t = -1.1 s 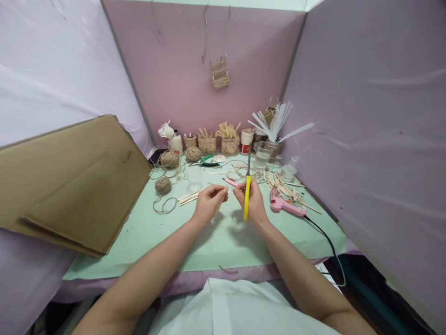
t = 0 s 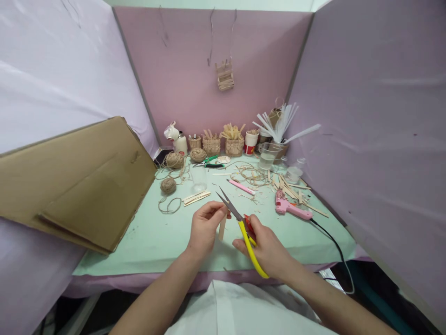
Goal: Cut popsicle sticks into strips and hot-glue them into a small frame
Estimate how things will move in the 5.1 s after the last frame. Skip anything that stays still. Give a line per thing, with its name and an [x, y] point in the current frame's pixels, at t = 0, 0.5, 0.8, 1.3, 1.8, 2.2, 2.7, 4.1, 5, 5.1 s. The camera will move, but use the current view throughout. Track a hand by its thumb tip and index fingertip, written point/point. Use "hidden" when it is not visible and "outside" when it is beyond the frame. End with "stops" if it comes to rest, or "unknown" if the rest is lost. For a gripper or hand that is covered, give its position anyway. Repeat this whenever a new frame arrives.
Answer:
yellow and red handled scissors: [242, 226] [265, 247] [271, 254] [285, 218] [278, 208] [270, 211] [257, 240] [256, 242] [265, 246] [263, 246]
short wooden popsicle stick: [222, 227] [240, 246] [246, 250] [246, 261] [244, 243] [241, 246] [236, 242] [242, 247] [241, 253] [241, 251]
left hand: [227, 208]/[227, 209] [251, 225]/[250, 229] [259, 229]/[257, 233] [260, 245]/[259, 248] [250, 231]/[252, 230] [248, 227]/[248, 230] [239, 224]/[237, 224] [243, 222]/[243, 226] [248, 225]/[245, 229] [247, 224]/[245, 228]
right hand: [236, 240]/[249, 235] [258, 257]/[269, 263] [264, 266]/[273, 271] [263, 239]/[270, 236] [252, 221]/[262, 221] [251, 226]/[261, 225] [251, 261]/[263, 256] [250, 254]/[254, 261] [260, 254]/[265, 268] [260, 255]/[263, 267]

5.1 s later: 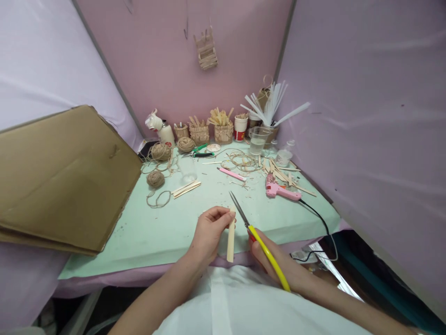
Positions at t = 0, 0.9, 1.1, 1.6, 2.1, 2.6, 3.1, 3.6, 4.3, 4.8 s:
yellow and red handled scissors: [252, 231] [249, 233] [250, 234] [253, 236] [254, 238] [254, 239] [255, 237] [253, 237] [256, 241] [258, 242]
short wooden popsicle stick: [231, 238] [231, 240] [229, 243] [223, 243] [220, 245] [218, 248] [218, 243] [220, 243] [215, 246] [213, 246]
left hand: [236, 211]/[234, 215] [236, 214]/[234, 218] [238, 216]/[234, 220] [237, 220]/[233, 224] [237, 222]/[231, 226] [236, 225]/[231, 229] [235, 221]/[230, 225] [237, 219]/[230, 224] [235, 225]/[229, 230] [234, 227]/[231, 230]
right hand: [249, 240]/[253, 251] [244, 243]/[251, 252] [245, 245]/[257, 254] [250, 248]/[257, 255] [253, 247]/[257, 258] [252, 250]/[265, 259] [257, 244]/[261, 260] [254, 246]/[258, 260] [263, 247]/[269, 271] [259, 249]/[266, 265]

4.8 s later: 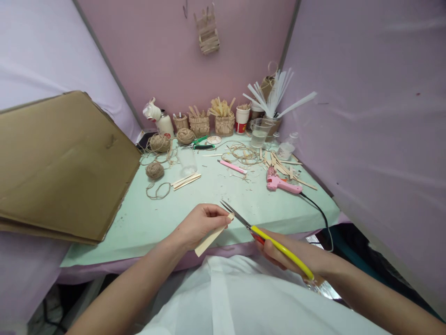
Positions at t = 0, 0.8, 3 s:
yellow and red handled scissors: [258, 234] [265, 214] [232, 170]
short wooden popsicle stick: [213, 237] [216, 231] [185, 174]
left hand: [234, 219]/[231, 221] [231, 215]/[230, 215] [183, 171]/[185, 174]
right hand: [260, 241]/[265, 256] [257, 221]/[266, 233] [220, 175]/[227, 177]

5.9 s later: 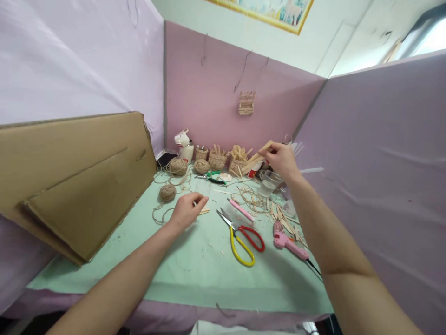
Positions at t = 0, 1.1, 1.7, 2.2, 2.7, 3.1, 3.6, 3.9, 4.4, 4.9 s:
bunch of popsicle sticks: [256, 156] [202, 195] [220, 212] [223, 220] [223, 224] [218, 226] [221, 245] stops
wooden popsicle stick: hidden hidden hidden hidden hidden [230, 215] [229, 237] [222, 236] [224, 212] [223, 216]
wooden popsicle stick: hidden hidden hidden hidden hidden [233, 223] [234, 242] [228, 238] [222, 215] [222, 218]
left hand: [208, 198]/[206, 204] [203, 195]/[205, 196] [224, 211]/[224, 209] [228, 224]/[228, 219] [226, 219]/[229, 216] [219, 220]/[216, 224] [225, 233]/[227, 233] [227, 221]/[236, 236] [229, 210]/[226, 216] [223, 215]/[226, 217]
right hand: [259, 151]/[260, 155] [228, 234]/[231, 238] [227, 210]/[227, 214] [224, 218]/[223, 213] [225, 214]/[226, 214] [237, 210]/[239, 209] [235, 225]/[236, 223] [232, 222]/[232, 220] [230, 210]/[228, 203] [227, 207]/[225, 206]

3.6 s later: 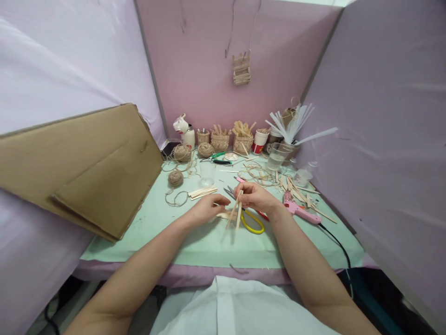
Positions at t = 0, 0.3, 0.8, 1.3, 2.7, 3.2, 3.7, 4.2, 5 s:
wooden popsicle stick: [233, 209] [226, 209] [227, 187] [227, 192] [229, 189] [228, 189] [238, 184] stops
wooden popsicle stick: [239, 213] [233, 210] [225, 190] [227, 194] [228, 191] [227, 191] [229, 204] hidden hidden
left hand: [231, 207]/[233, 206] [230, 196]/[240, 208] [230, 185]/[230, 191] [228, 191]/[231, 193] [230, 195]/[231, 197] [230, 195]/[232, 198] [225, 205]/[226, 207] [212, 187]/[213, 187] unknown
right hand: [238, 198]/[239, 197] [235, 196]/[236, 194] [232, 185]/[230, 179] [230, 183]/[229, 183] [228, 189]/[226, 184] [230, 187]/[228, 184] [246, 172]/[244, 171] [242, 175]/[240, 174] [243, 174]/[240, 173]

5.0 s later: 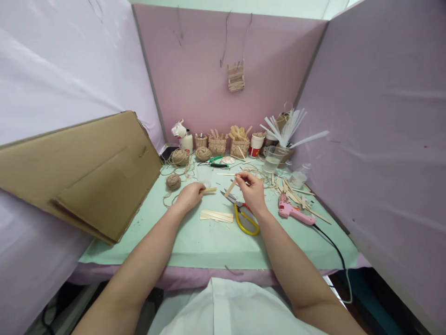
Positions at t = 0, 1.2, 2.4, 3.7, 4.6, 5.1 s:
wooden popsicle stick: [231, 187] [223, 197] stops
right hand: [237, 176]/[235, 176] [224, 189]/[222, 189] [225, 189]/[224, 188] [224, 191]/[224, 191] [224, 189]/[225, 189] [226, 187]/[228, 189]

